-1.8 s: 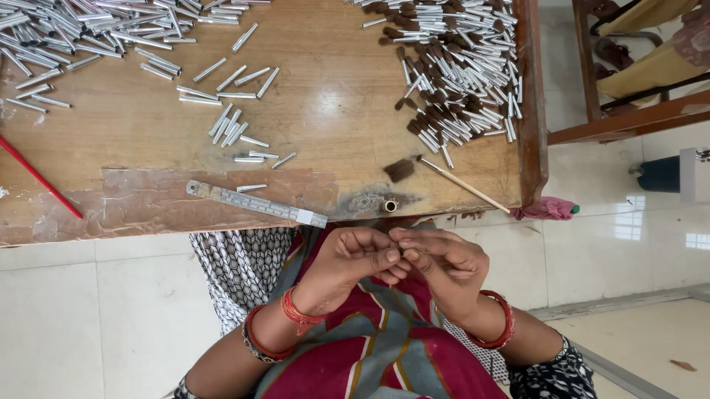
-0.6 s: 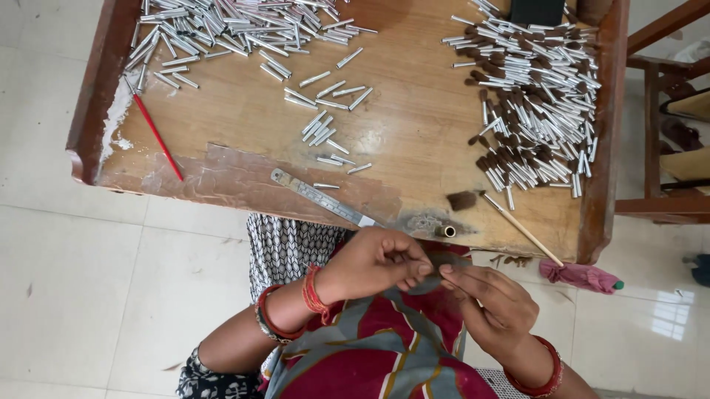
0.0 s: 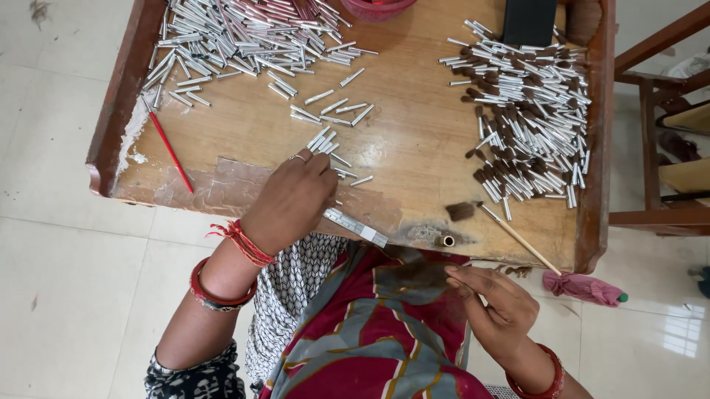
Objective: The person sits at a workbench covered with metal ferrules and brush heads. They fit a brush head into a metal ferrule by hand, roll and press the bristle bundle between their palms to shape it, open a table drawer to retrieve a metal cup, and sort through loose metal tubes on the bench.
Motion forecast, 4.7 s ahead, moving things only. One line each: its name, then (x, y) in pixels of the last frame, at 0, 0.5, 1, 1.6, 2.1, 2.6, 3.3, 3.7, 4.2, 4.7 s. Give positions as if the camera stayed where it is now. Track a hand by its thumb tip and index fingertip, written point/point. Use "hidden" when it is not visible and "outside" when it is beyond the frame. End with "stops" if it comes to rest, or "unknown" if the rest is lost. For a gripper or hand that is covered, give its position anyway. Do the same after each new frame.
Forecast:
wooden stick with metal tip: (521, 239) (521, 239) (521, 239) (521, 239) (521, 239) (521, 239) (521, 239) (521, 239) (521, 239) (497, 265)
silver metal ferrule: (336, 202) (390, 238) (450, 279) (443, 267) (443, 270) (442, 272) (447, 272) (447, 264) (444, 258) (427, 229)
small tuft of brown bristles: (439, 272) (439, 270) (452, 283) hidden hidden hidden hidden hidden hidden hidden
left hand: (327, 195)/(326, 193) (425, 273)/(446, 258) (435, 266)/(435, 262) (429, 261)/(426, 254) (427, 266)/(424, 259) (429, 266)/(425, 259) (432, 269)/(430, 261) (429, 265)/(427, 257) (438, 268)/(439, 254) (425, 235)/(427, 228)
right hand: (458, 279)/(456, 266) (460, 283)/(460, 273) (457, 286)/(461, 277) (453, 277)/(454, 263) (457, 282)/(455, 262) (444, 289)/(466, 240) (458, 285)/(459, 266) (445, 290)/(463, 260) (450, 272)/(462, 254) (489, 267)/(492, 257)

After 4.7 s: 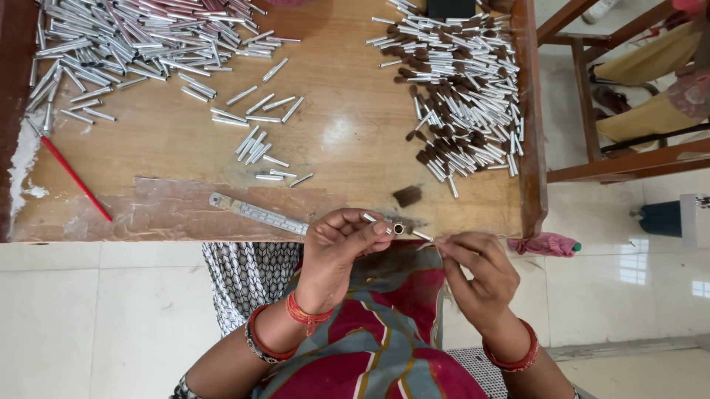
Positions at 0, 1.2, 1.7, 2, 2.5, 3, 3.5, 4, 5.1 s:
wooden stick with metal tip: (449, 248) (460, 198) (465, 200) stops
silver metal ferrule: (376, 223) hidden hidden hidden (393, 249) (360, 243) (348, 239) (433, 188) hidden
left hand: (376, 228)/(377, 220) (388, 246)/(389, 230) (395, 256)/(391, 244) (394, 258)/(394, 245) (379, 262)/(369, 240) (306, 243)/(308, 222) (298, 247)/(311, 223) (333, 237)/(326, 219) (415, 206)/(420, 192)
right hand: (443, 251)/(443, 242) (436, 222)/(438, 210) (403, 246)/(405, 240) (406, 244)/(408, 241) (398, 258)/(401, 251) (374, 254)/(365, 238) (364, 251)/(354, 238) (445, 206)/(440, 190) (424, 230)/(424, 220)

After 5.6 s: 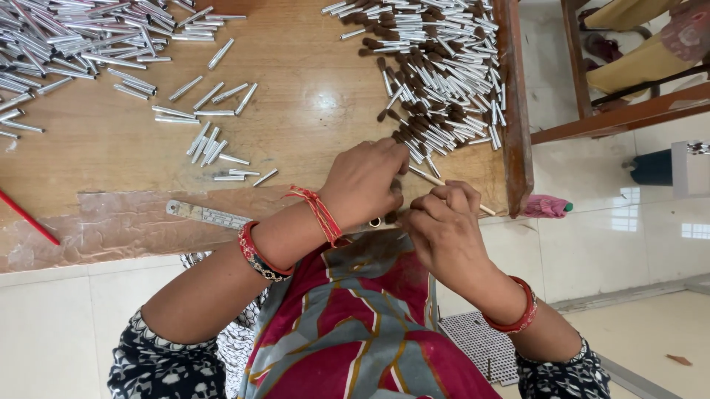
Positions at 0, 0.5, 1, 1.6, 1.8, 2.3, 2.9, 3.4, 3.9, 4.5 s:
small tuft of brown bristles: hidden (391, 214) (384, 243) (384, 259) (385, 262) (392, 222) hidden hidden hidden hidden
left hand: (394, 201)/(396, 176) (354, 193)/(347, 175) (369, 253)/(370, 236) (383, 265)/(380, 264) (383, 264)/(383, 267) (373, 230)/(376, 212) (371, 233)/(378, 207) (367, 239)/(368, 184) (362, 241)/(354, 216) (377, 237)/(364, 213)
right hand: (408, 226)/(405, 217) (408, 228)/(397, 212) (397, 248)/(396, 243) (392, 275)/(392, 252) (396, 268)/(392, 256) (400, 225)/(397, 215) (392, 240)/(393, 210) (387, 239)/(383, 214) (383, 229)/(380, 210) (389, 232)/(381, 207)

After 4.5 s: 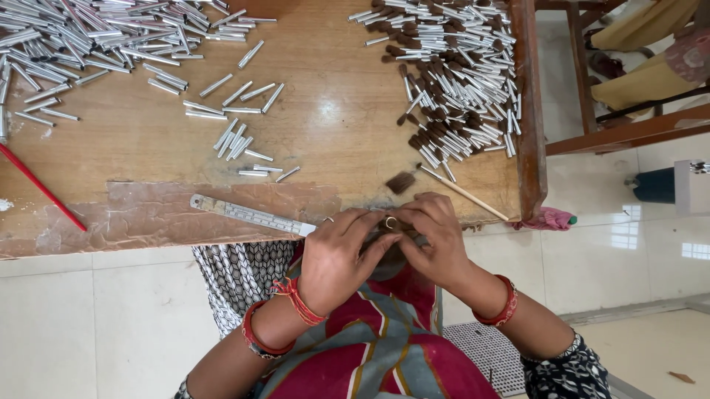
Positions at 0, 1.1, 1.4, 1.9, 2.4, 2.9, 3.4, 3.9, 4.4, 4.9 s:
silver metal ferrule: (287, 174) (287, 174) (287, 174) (287, 174) (287, 174) (287, 174) (339, 218) (392, 262) (394, 267) (389, 253)
small tuft of brown bristles: hidden (390, 220) (398, 238) (395, 258) (389, 262) (386, 260) (390, 258) (397, 264) (397, 269) hidden
left hand: (391, 238)/(380, 214) (382, 232)/(379, 217) (389, 253)/(388, 239) (388, 261)/(395, 264) (385, 264)/(385, 265) (380, 261)/(383, 265) (318, 188)/(314, 182) (378, 253)/(378, 244) (381, 257)/(380, 252) (376, 249)/(374, 244)
right hand: (401, 234)/(394, 210) (394, 222)/(391, 211) (414, 242)/(411, 237) (411, 260)/(407, 252) (396, 276)/(392, 245) (405, 267)/(397, 254) (412, 261)/(404, 250) (410, 268)/(411, 258) (404, 268)/(405, 258) (406, 261)/(401, 245)

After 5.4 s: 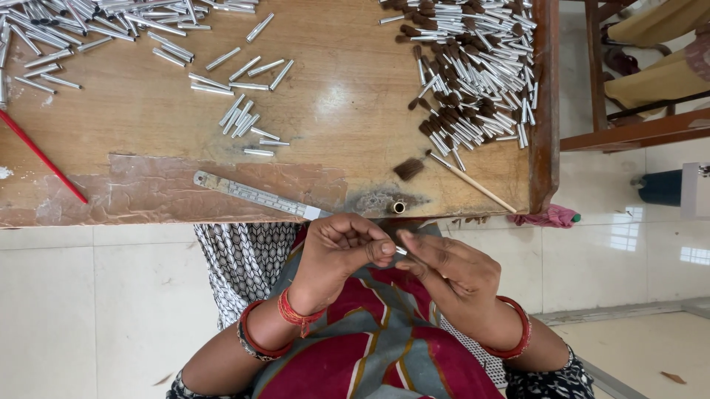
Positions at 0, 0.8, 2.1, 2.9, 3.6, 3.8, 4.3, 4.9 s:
wooden stick with metal tip: (472, 182) (472, 182) (465, 206) (438, 243) (468, 182) stops
silver metal ferrule: (399, 250) (402, 252) (368, 206) (386, 212) (396, 223) (399, 227) (407, 235) (397, 237)
left hand: (384, 245)/(382, 240) (387, 249)/(383, 241) (370, 212)/(370, 202) (386, 220)/(382, 213) (394, 234)/(395, 217) (398, 237)/(395, 223) (397, 247)/(401, 231) (387, 265)/(396, 260)
right hand: (406, 265)/(408, 232) (415, 263)/(416, 241) (464, 208)/(462, 199) (441, 244)/(432, 228) (414, 229)/(416, 213) (403, 234)/(404, 222) (414, 235)/(415, 230) (403, 245)/(403, 240)

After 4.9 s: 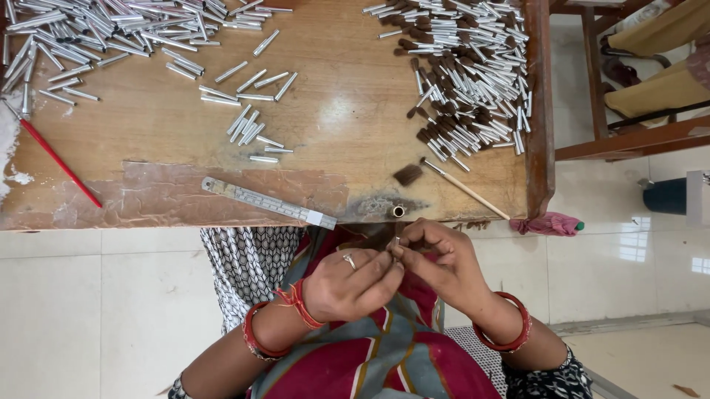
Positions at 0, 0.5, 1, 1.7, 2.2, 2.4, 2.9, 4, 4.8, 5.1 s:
silver metal ferrule: (396, 242) (374, 238) (351, 230) (360, 239) (370, 245) hidden hidden hidden hidden hidden
left hand: (387, 269)/(395, 264) (330, 250)/(324, 234) (311, 242)/(313, 216) (338, 253)/(320, 228) (367, 257)/(363, 246) (374, 264)/(371, 255) (388, 247)/(388, 224) (411, 187)/(422, 180) (418, 197)/(419, 180) (418, 181)/(419, 168)
right hand: (403, 250)/(403, 245) (385, 251)/(383, 234) (367, 240)/(360, 226) (372, 249)/(369, 236) (388, 243)/(380, 228) (383, 250)/(380, 243) (418, 226)/(414, 219) (453, 222)/(431, 203) (432, 215)/(427, 204) (432, 226)/(427, 218)

